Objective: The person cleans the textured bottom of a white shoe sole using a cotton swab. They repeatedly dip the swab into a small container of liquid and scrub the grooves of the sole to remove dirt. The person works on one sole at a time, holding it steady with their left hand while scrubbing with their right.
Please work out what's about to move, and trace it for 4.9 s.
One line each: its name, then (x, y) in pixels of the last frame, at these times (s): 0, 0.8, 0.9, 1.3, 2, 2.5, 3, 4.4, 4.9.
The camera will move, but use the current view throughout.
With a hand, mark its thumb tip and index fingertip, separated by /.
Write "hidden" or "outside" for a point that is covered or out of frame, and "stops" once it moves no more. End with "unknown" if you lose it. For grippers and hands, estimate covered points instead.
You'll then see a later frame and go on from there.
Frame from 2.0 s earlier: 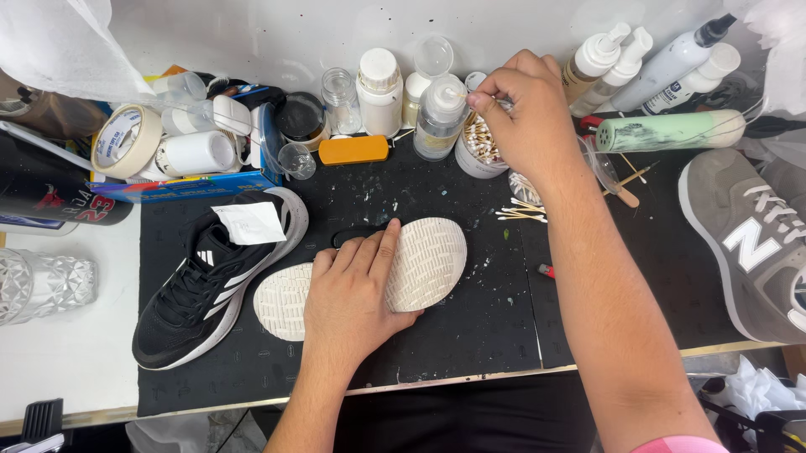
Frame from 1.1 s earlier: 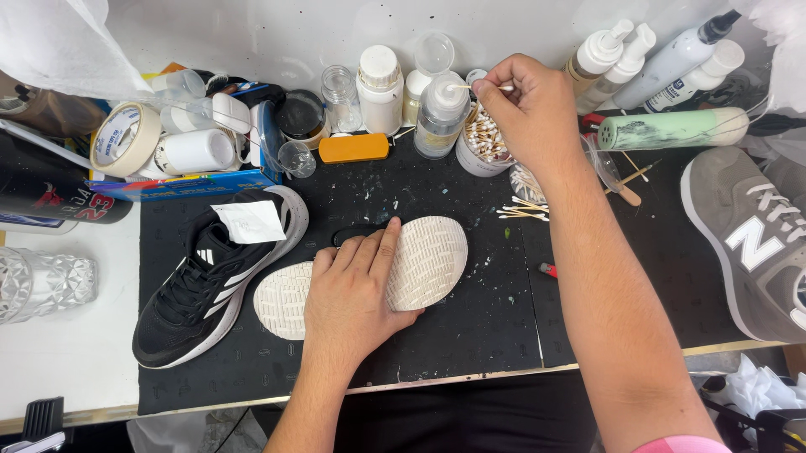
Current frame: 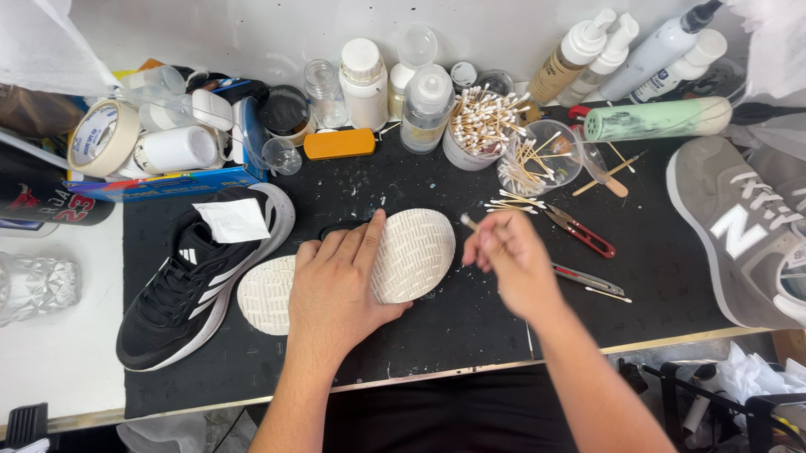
shoe with white textured sole: (349, 271) (361, 284) (359, 286) (365, 286) stops
wooden cotton swab: (479, 230) (464, 276) (463, 272) (457, 280) (458, 275) (464, 267) (463, 266) (456, 277) (463, 273)
left hand: (403, 312)/(377, 212) (422, 305)/(368, 222) (419, 308)/(365, 224) (428, 300)/(366, 222) stops
right hand: (483, 230)/(480, 229) (454, 275)/(451, 263) (457, 273)/(453, 257) (448, 279)/(443, 264) (451, 273)/(448, 259) (454, 266)/(450, 247) (455, 262)/(451, 246) (445, 272)/(442, 260) (453, 268)/(448, 255)

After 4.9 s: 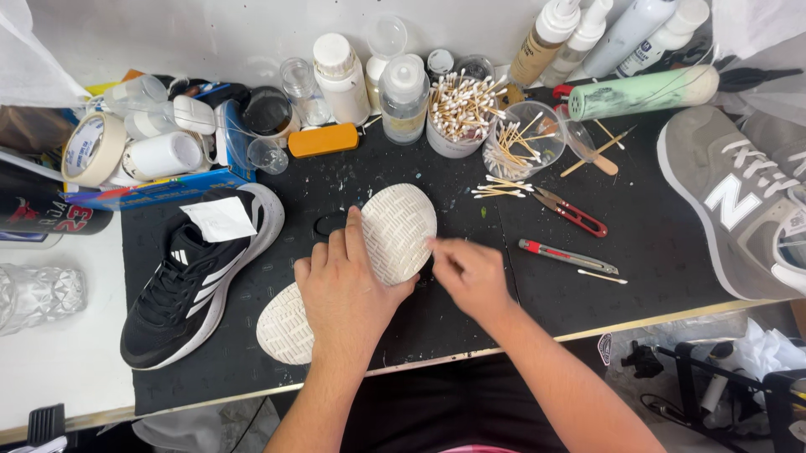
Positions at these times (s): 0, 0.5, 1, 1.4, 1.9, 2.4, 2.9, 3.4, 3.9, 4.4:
shoe with white textured sole: (350, 272) (350, 274) (351, 271) (350, 273) (351, 273) (350, 247) stops
wooden cotton swab: (447, 257) (449, 264) (452, 248) (436, 271) (439, 263) (460, 238) (457, 240) (455, 234) (453, 246) (453, 236)
left hand: (411, 283)/(349, 210) (414, 288)/(349, 214) (411, 284)/(350, 212) (409, 283)/(350, 211) (412, 284)/(352, 210) (404, 288)/(369, 187) stops
right hand: (437, 253)/(431, 240) (438, 263)/(433, 249) (440, 242)/(436, 233) (419, 265)/(417, 258) (428, 263)/(422, 249) (457, 240)/(451, 234) (448, 240)/(444, 237) (448, 235)/(442, 231) (448, 244)/(440, 241) (448, 236)/(441, 232)

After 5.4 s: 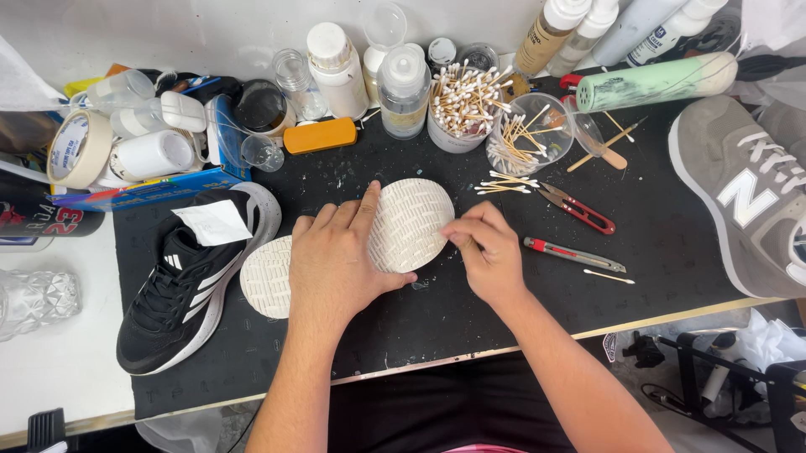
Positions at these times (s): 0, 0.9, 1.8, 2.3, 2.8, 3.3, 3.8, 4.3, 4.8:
wooden cotton swab: (457, 233) (452, 246) (469, 272) (480, 243) (466, 249) (465, 250) (464, 238) (461, 238) (458, 236)
right hand: (450, 231)/(443, 229) (446, 246)/(439, 243) (458, 272)/(454, 266) (488, 240)/(499, 231) (464, 252)/(457, 236) (454, 244)/(453, 233) (457, 239)/(451, 229) (452, 240)/(450, 236) (448, 238)/(448, 235)

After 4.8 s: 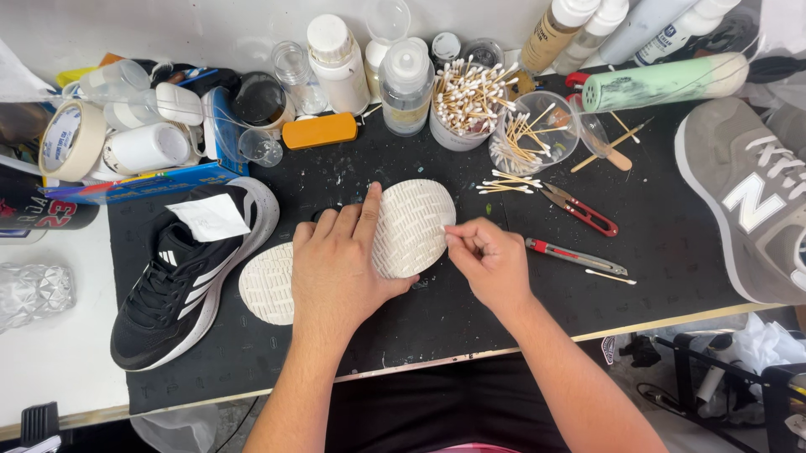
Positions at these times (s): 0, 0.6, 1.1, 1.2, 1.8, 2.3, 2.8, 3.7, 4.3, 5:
wooden cotton swab: (460, 237) (461, 238) (463, 241) (463, 241) (460, 245) (458, 237) (461, 248) (489, 216) (483, 213) (460, 238)
left hand: (409, 286)/(369, 184) (409, 287)/(370, 185) (409, 291)/(369, 186) (409, 290)/(370, 187) (408, 290)/(372, 186) (409, 289)/(373, 186) (410, 291)/(373, 188) (389, 314)/(321, 207) (388, 318)/(341, 212) (400, 297)/(360, 192)
right hand: (450, 238)/(449, 235) (448, 239)/(449, 237) (450, 242)/(450, 241) (450, 241)/(451, 241) (448, 245)/(448, 245) (445, 238)/(445, 236) (447, 249)/(448, 249) (490, 219)/(490, 214) (484, 219)/(486, 216) (459, 242)/(457, 234)

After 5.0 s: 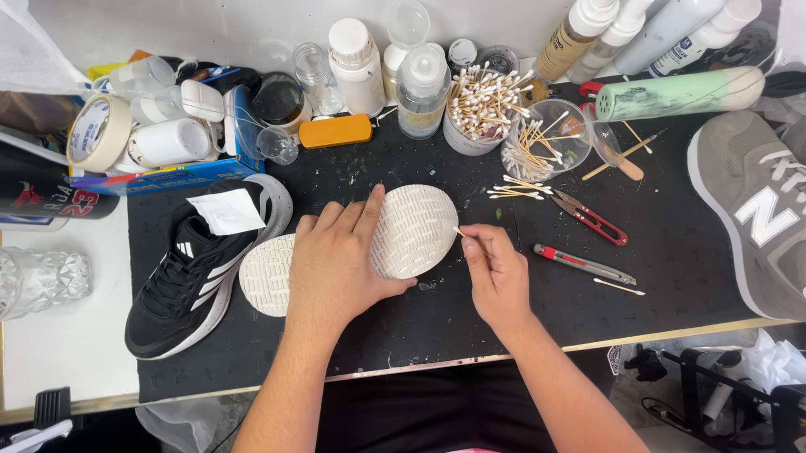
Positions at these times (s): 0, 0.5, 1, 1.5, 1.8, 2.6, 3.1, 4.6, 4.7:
wooden cotton swab: (469, 238) (459, 254) (451, 239) (453, 251) (456, 249) (455, 247) (456, 255) (454, 252) (457, 262)
right hand: (467, 241)/(465, 234) (450, 250)/(451, 242) (448, 241)/(446, 231) (441, 245)/(444, 239) (442, 244)/(448, 241) (442, 240)/(447, 239) (442, 246)/(447, 245) (443, 245)/(448, 246) (443, 257)/(447, 253)

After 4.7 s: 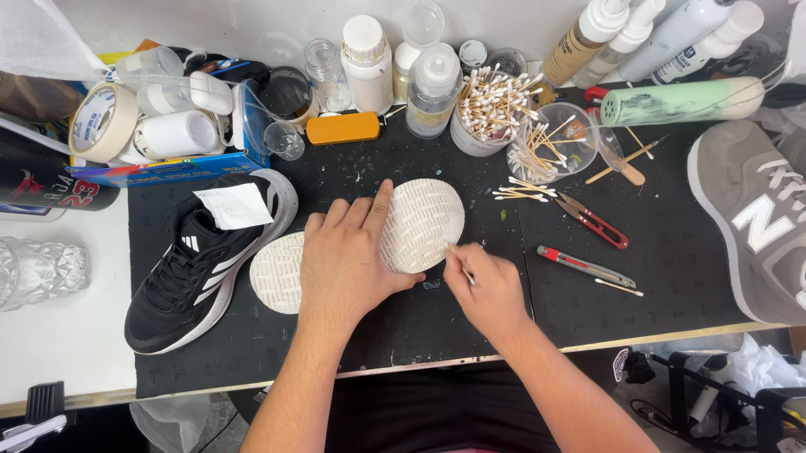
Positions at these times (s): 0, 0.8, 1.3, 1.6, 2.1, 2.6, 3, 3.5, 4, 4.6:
wooden cotton swab: (462, 263) (462, 263) (508, 150) (465, 72) (469, 88) (463, 256) (483, 271) (451, 245) stops
left hand: (415, 285)/(382, 182) (415, 285)/(381, 180) (412, 291)/(380, 182) (411, 289)/(377, 183) (412, 290)/(379, 179) (412, 292)/(376, 188) (409, 289)/(383, 195) (402, 274)/(359, 179) (409, 276)/(368, 175) (412, 271)/(367, 165)
right hand: (448, 258)/(453, 253) (448, 259)/(452, 254) (498, 147)/(504, 144) (463, 74)/(472, 74) (478, 101)/(472, 92) (471, 266)/(461, 251) (490, 276)/(486, 275) (440, 245)/(440, 235) (442, 249)/(444, 245) (440, 245)/(442, 245)

